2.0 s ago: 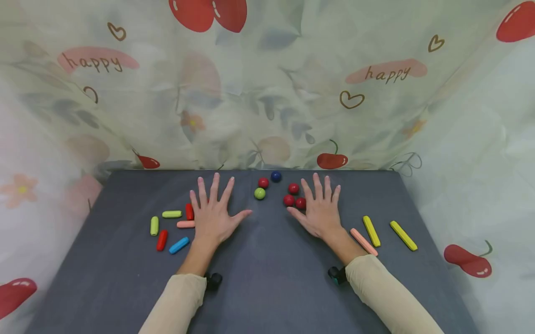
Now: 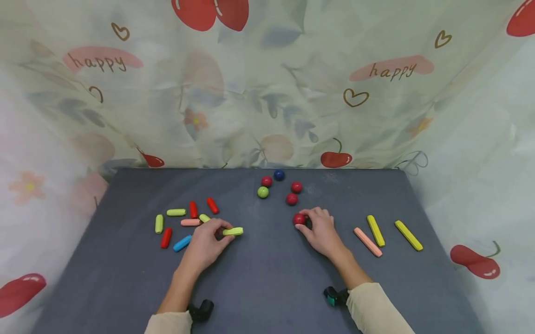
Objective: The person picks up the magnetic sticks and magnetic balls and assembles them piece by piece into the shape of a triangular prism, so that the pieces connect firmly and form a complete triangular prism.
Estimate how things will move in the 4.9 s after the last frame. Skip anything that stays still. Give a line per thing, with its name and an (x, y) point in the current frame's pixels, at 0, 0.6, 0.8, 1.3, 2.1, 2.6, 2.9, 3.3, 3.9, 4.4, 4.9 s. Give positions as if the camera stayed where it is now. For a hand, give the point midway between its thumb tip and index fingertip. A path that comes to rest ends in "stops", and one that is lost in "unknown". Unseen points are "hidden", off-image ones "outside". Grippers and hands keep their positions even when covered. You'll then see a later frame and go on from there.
short lime-green magnetic stick: (233, 231) (271, 228) stops
red magnetic ball: (299, 219) (289, 230) stops
lime-green magnetic ball: (262, 192) (262, 192) (262, 192) (263, 191) (255, 211) (258, 229) stops
short lime-green magnetic stick: (205, 219) (205, 219) (205, 219) (205, 219) (205, 219) (205, 219) (205, 219) (212, 221) (241, 211) (264, 210) (262, 215)
left hand: (236, 232) (270, 228) (273, 229) (263, 192) (259, 209) (262, 228) (236, 217) (221, 214) (242, 207) (265, 207) (262, 218)
right hand: (297, 218) (286, 229) (286, 230) (287, 229) (288, 229) (287, 229) (287, 229) (287, 228) (287, 229) (287, 229) (291, 207)

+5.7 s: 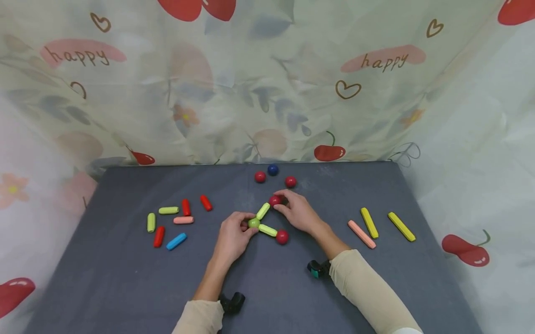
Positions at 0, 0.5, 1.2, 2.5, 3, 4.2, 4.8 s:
short lime-green magnetic stick: (267, 230) (263, 227) (260, 215) stops
red magnetic ball: (283, 237) (269, 242) (252, 228) hidden (253, 225) stops
lime-green magnetic ball: (254, 224) (256, 213) (266, 202) stops
short lime-green magnetic stick: (262, 211) (271, 212) (278, 210) stops
red magnetic ball: (275, 200) (286, 210) (289, 220) stops
short red magnetic stick: (206, 202) (206, 202) (206, 202) (272, 224) stops
short blue magnetic stick: (176, 241) (176, 241) (176, 241) (176, 241) (176, 241) (183, 241) (253, 216)
left hand: (258, 221) (257, 214) (236, 209) (271, 220) (264, 219) (194, 231) (255, 209)
right hand: (274, 200) (282, 208) (288, 219) (286, 220) stops

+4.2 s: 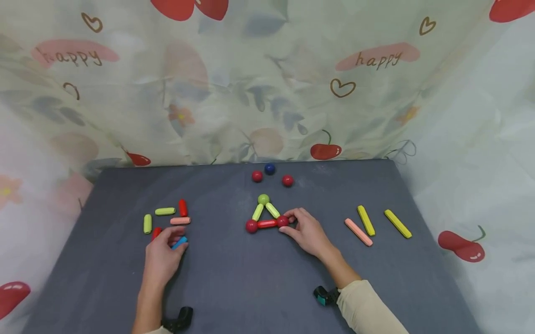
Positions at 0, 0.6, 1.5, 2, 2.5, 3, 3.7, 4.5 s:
short lime-green magnetic stick: (257, 212) (257, 212) (257, 212) (257, 212) (264, 210) (279, 214) (283, 212) (283, 212)
red magnetic ball: (252, 226) (252, 226) hidden hidden (248, 214) (271, 203) stops
lime-green magnetic ball: (263, 199) (263, 199) (263, 199) (271, 204) (278, 209) (289, 224) (288, 225) (295, 222)
short lime-green magnetic stick: (273, 211) (273, 211) (273, 211) (273, 216) (273, 222) (273, 227) (277, 225) (277, 225)
red magnetic ball: (283, 222) (283, 221) (282, 223) (274, 229) (265, 236) (257, 227) stops
short red magnetic stick: (267, 224) (267, 224) (267, 224) (262, 223) (257, 223) (265, 214) stops
short blue magnetic stick: (180, 242) (250, 216) (251, 220) (250, 223) (248, 208) (271, 199) stops
red magnetic ball: (288, 180) (288, 180) (281, 186) (251, 211) (249, 198) (271, 188) (276, 188) (276, 188)
short pink magnetic stick: (180, 221) (180, 221) (180, 221) (180, 221) (180, 221) (180, 221) (211, 212) (270, 217)
left hand: (190, 231) (252, 209) (255, 219) (254, 218) (249, 215) (240, 218) (216, 208) (249, 191)
right hand: (281, 222) (282, 221) (277, 185) (252, 209) (276, 206) (285, 222) (284, 223) (290, 220)

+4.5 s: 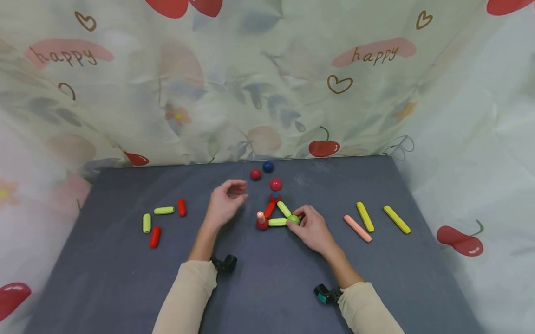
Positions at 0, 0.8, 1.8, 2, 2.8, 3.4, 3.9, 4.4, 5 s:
short lime-green magnetic stick: (283, 209) (283, 209) (268, 196) (266, 197) (255, 198) stops
red magnetic ball: (276, 199) (276, 199) (253, 200) (252, 201) (249, 211) (248, 211) (247, 211) (247, 211) hidden
lime-green magnetic ball: (293, 220) (294, 221) (282, 195) (281, 195) (261, 187) stops
short lime-green magnetic stick: (278, 222) (278, 222) (279, 203) (277, 204) (269, 197) stops
red magnetic ball: (262, 225) (262, 225) (271, 222) (271, 221) (278, 211) (278, 211) (278, 211) hidden hidden
short blue magnetic stick: (276, 195) (276, 195) (254, 194) (252, 195) (248, 206) stops
red magnetic ball: (276, 185) (276, 185) (253, 184) (252, 186) (247, 196) stops
red magnetic ball: (256, 174) (251, 187) (271, 211) (270, 211) (281, 196) stops
long pink magnetic stick: (358, 228) (358, 228) (358, 228) (358, 228) (358, 228) (330, 222) (279, 173) (259, 192) (258, 199)
left hand: (248, 189) (252, 187) (251, 193) (255, 195) (250, 206) stops
right hand: (289, 218) (289, 218) (280, 213) (271, 220) (317, 212) (327, 213) (278, 174) (258, 193) (258, 198)

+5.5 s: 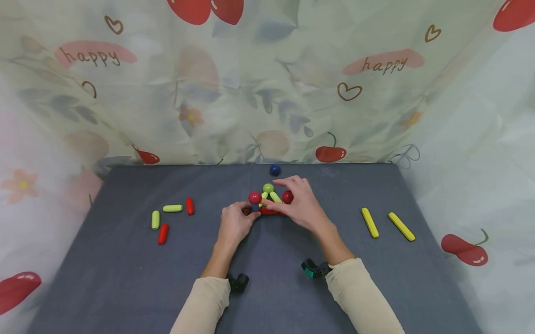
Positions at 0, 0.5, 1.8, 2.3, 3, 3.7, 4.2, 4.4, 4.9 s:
short lime-green magnetic stick: (263, 198) (263, 198) (263, 198) (263, 199) (264, 201) (284, 212) (288, 215) (285, 217) (280, 218)
red magnetic ball: hidden (255, 213) (255, 213) hidden hidden (281, 203) (295, 203) (295, 206) (296, 212)
lime-green magnetic ball: (268, 188) (268, 188) (268, 188) (268, 188) (274, 188) (289, 226) (283, 229) (278, 230) (267, 223)
short lime-green magnetic stick: (275, 197) (275, 197) (275, 197) (275, 197) (280, 201) (275, 222) (274, 217) (271, 217) (268, 209)
red magnetic ball: hidden (284, 211) (283, 212) (284, 211) (285, 212) (260, 218) (263, 206) (263, 206) (269, 197)
short red magnetic stick: (268, 212) (268, 212) (268, 212) (268, 212) (270, 211) (272, 210) (280, 205) stops
short blue magnetic stick: (255, 208) (255, 208) (255, 208) (255, 205) (256, 202) (279, 199) (294, 197) (294, 202) (295, 208)
red magnetic ball: (255, 198) (255, 198) hidden hidden (256, 194) (282, 186) (295, 188) (297, 192) (296, 198)
short pink magnetic stick: hidden (285, 207) (285, 206) (285, 206) (286, 206) (260, 214) (264, 200) (263, 200) (270, 191)
red magnetic ball: (288, 197) (288, 197) (288, 197) (288, 197) (289, 197) (258, 205) (264, 191) (264, 190) (270, 180)
long pink magnetic stick: (269, 204) (272, 204) (272, 204) (272, 204) (271, 203) (271, 204) (279, 199) stops
short red magnetic stick: (190, 206) (190, 206) (263, 185) (272, 195) (272, 195) (271, 194) (279, 190) stops
short red magnetic stick: (163, 234) (163, 234) (163, 234) (163, 234) (163, 234) (163, 234) (163, 234) (165, 229) (181, 225)
left hand: (257, 208) (245, 203) (268, 184) (277, 195) (260, 197) (261, 207) (217, 208) (179, 218) (191, 222)
right hand: (271, 195) (281, 210) (281, 208) (282, 210) (282, 210) (288, 213) (291, 200) (291, 204) (292, 213)

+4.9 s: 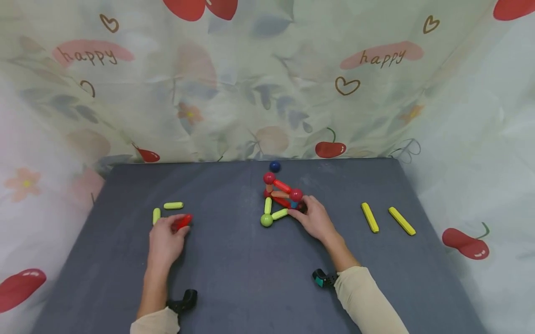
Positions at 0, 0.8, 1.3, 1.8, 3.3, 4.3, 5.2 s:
short lime-green magnetic stick: (279, 214) (276, 214) (305, 215) (307, 215) (290, 211) (279, 200) (279, 200)
red magnetic ball: (295, 208) (293, 212) (324, 212) (325, 211) (303, 204) (274, 191) (274, 191)
lime-green magnetic ball: (267, 220) (263, 217) (291, 219) (292, 220) (278, 221) (288, 213) (288, 213)
short lime-green magnetic stick: (267, 206) (268, 203) (295, 202) (273, 213) stops
red magnetic ball: (268, 194) (272, 192) (297, 193) (298, 193) (274, 195) (257, 212) (257, 212)
short red magnetic stick: (282, 202) (282, 203) (309, 204) (310, 203) (291, 200) (267, 202) hidden
short blue magnetic stick: (294, 204) (292, 208) (323, 207) (324, 207) (304, 199) hidden hidden
red magnetic ball: (296, 195) (293, 199) (326, 198) (326, 199) (305, 190) (273, 175) (273, 175)
short pink magnetic stick: (269, 187) (273, 186) (299, 187) (299, 187) (275, 188) (257, 208) (257, 209)
red magnetic ball: (269, 177) (274, 176) (301, 178) (300, 179) (276, 178) (256, 199) (256, 199)
long pink magnetic stick: (280, 195) (281, 195) (309, 195) (310, 195) (288, 192) (266, 197) (266, 197)
short red magnetic stick: (283, 186) (283, 187) (314, 187) (313, 188) (290, 184) (265, 186) (265, 186)
short red magnetic stick: (181, 222) (260, 209) (292, 211) (292, 212) (279, 215) (289, 208) (289, 208)
dark blue magnetic ball: (274, 166) (274, 166) (274, 166) (274, 166) (277, 206) (290, 199) (290, 199)
long yellow magnetic stick: (370, 217) (370, 217) (370, 217) (370, 217) (370, 217) (370, 217) (318, 178)
left hand: (191, 219) (265, 208) (268, 176) (279, 164) (270, 183) (260, 211) (260, 210)
right hand: (292, 209) (291, 213) (316, 212) (320, 213) (285, 217) (312, 207) (315, 177)

